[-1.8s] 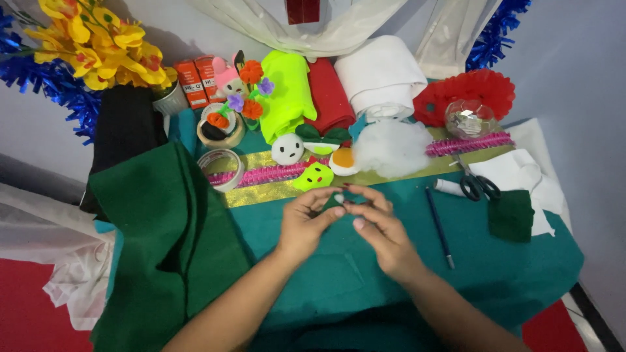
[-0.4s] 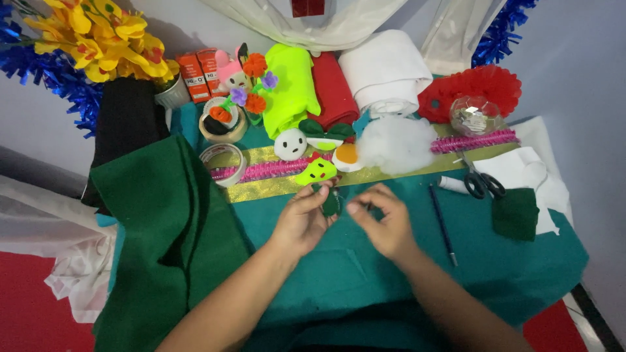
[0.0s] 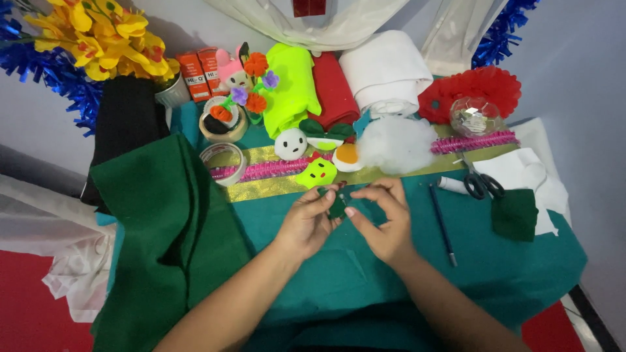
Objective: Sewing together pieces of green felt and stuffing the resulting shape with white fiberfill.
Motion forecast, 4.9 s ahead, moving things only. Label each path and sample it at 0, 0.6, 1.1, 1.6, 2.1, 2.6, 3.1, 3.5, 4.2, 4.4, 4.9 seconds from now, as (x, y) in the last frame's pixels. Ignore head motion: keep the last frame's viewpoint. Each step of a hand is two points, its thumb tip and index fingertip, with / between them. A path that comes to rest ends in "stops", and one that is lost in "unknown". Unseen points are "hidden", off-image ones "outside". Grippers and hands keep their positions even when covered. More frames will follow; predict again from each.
small stuffed green felt shape: (335, 204) (338, 203) (343, 200) (342, 204) (343, 205) (344, 207) (346, 212) (344, 218) (323, 200) (315, 196) (315, 198)
needle with white thread: hidden hidden hidden hidden hidden hidden (355, 216) (372, 212) (468, 233) (480, 240) (542, 226)
left hand: (336, 190)/(337, 189) (342, 195)/(342, 190) (353, 208)/(347, 196) (359, 215)/(353, 202) (347, 198)/(344, 194) (351, 206)/(345, 195) (352, 202)/(347, 201) (351, 209)/(349, 208) (326, 188)/(316, 170) (317, 182)/(307, 168) (319, 187)/(311, 171)
right hand: (347, 206)/(354, 195) (342, 209)/(353, 199) (354, 207)/(364, 194) (357, 208)/(354, 212) (345, 211)/(357, 199) (347, 214)/(357, 208) (353, 227)/(359, 234) (375, 211)/(387, 227) (478, 239)/(468, 251) (489, 245)/(478, 252) (564, 245)/(548, 243)

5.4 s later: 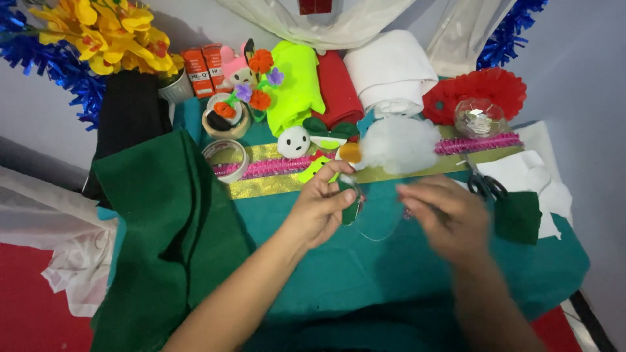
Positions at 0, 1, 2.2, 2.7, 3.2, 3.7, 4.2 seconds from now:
small stuffed green felt shape: (349, 204) (350, 209) (351, 211) (351, 215) (353, 213) (351, 216) (357, 216)
needle with white thread: (400, 196) (366, 200) stops
left hand: (356, 194)/(348, 171) (356, 199)/(344, 180) (357, 203)/(348, 183) (358, 205)/(350, 184) (358, 203)/(352, 184) (358, 207)/(351, 187) (359, 211)/(355, 182)
right hand: (405, 200)/(398, 190) (378, 198)/(370, 205) (374, 198)/(366, 201) (372, 200)/(362, 203) (376, 198)/(367, 201) stops

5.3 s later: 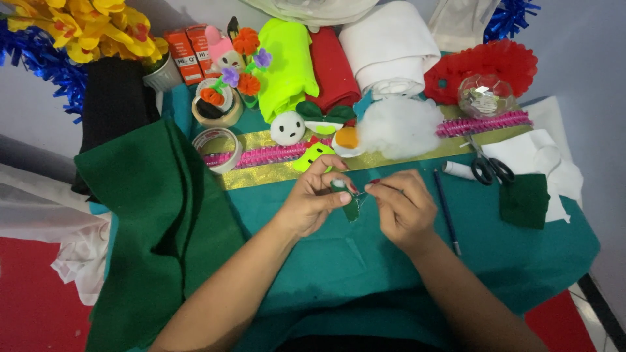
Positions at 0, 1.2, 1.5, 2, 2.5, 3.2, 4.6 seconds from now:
needle with white thread: (362, 193) (361, 193) (361, 194) (368, 187) (415, 172) (417, 186) (362, 195)
left hand: (353, 199)/(344, 167) (356, 199)/(349, 166) (357, 195)/(346, 162) (356, 198)/(342, 158) (347, 192)/(346, 157) (344, 195)/(353, 160) (346, 196)/(354, 159)
right hand: (378, 183)/(365, 189) (377, 185)/(363, 193) (368, 193)/(376, 193) (372, 193)/(369, 194) (446, 174)/(443, 167) (426, 181)/(413, 177) (379, 193)/(357, 197)

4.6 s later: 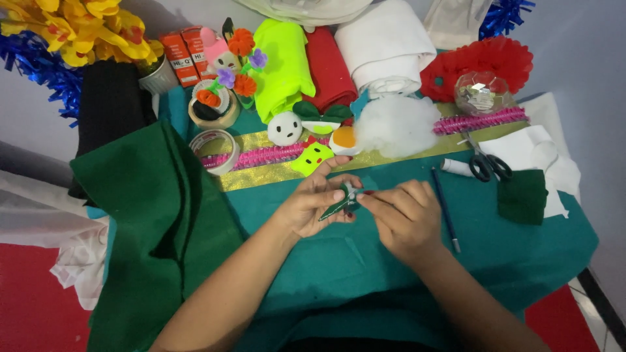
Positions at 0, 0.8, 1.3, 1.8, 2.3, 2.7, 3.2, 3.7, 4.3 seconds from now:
needle with white thread: (359, 195) (359, 193) (359, 193) (356, 197) (364, 194) (405, 188) (494, 188) (489, 175) (481, 189)
left hand: (343, 195)/(351, 159) (342, 196)/(350, 159) (342, 198)/(349, 160) (344, 195)/(346, 157) (347, 194)/(349, 159) (350, 198)/(346, 159) (345, 192)/(344, 161) (351, 201)/(353, 167) (354, 204)/(357, 183)
right hand: (375, 191)/(354, 196) (376, 191)/(353, 196) (378, 189)/(357, 194) (372, 197)/(357, 198) (377, 199)/(372, 195) (454, 187)/(444, 186) (534, 184)/(520, 184) (592, 200)/(556, 196) (521, 193)/(503, 192)

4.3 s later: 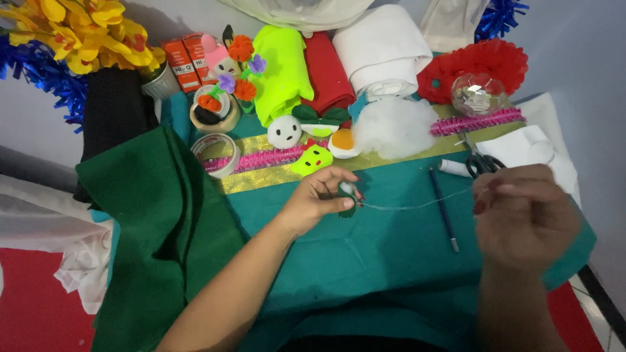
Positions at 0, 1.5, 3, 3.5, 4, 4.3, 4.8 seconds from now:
needle with white thread: (477, 187) (367, 220) (387, 194) (362, 194) (359, 195) stops
left hand: (354, 204)/(357, 183) (359, 206)/(349, 161) (355, 193)/(347, 155) stops
right hand: (517, 190)/(499, 189) (365, 217)/(359, 224) (408, 193)/(400, 195) (375, 189)/(361, 191) (374, 189)/(359, 191) (371, 190)/(357, 195) (365, 200)/(361, 201)

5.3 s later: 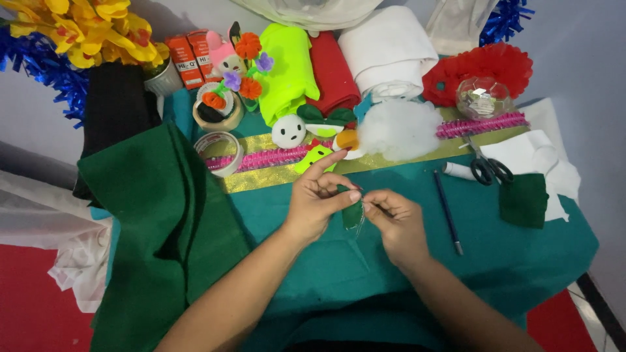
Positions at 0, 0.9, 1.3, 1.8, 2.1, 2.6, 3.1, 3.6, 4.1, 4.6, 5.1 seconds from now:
small stuffed green felt shape: (351, 210) (346, 210) (346, 210) (346, 210) (347, 211) (348, 210) (343, 206) stops
needle with white thread: (363, 199) (358, 197) (358, 198) (358, 201) (356, 201) (377, 197) (395, 186) (374, 190) (365, 194) (368, 203) (383, 200)
left hand: (364, 197)/(347, 152) (356, 194)/(342, 151) (357, 195)/(343, 151) (358, 193)/(342, 150) (358, 193)/(328, 145) (357, 191)/(323, 144) (354, 186)/(330, 147) (350, 185)/(326, 151) (352, 184)/(323, 148) (348, 182)/(319, 148) (348, 181)/(323, 143)
right hand: (365, 205)/(361, 203) (375, 198)/(362, 196) (373, 199)/(361, 199) (360, 203)/(365, 195) (355, 206)/(360, 195) (389, 191)/(389, 189) (415, 191)/(409, 186) (392, 189)/(375, 188) (387, 190)/(367, 191) (377, 204)/(375, 199) (399, 202)/(387, 199)

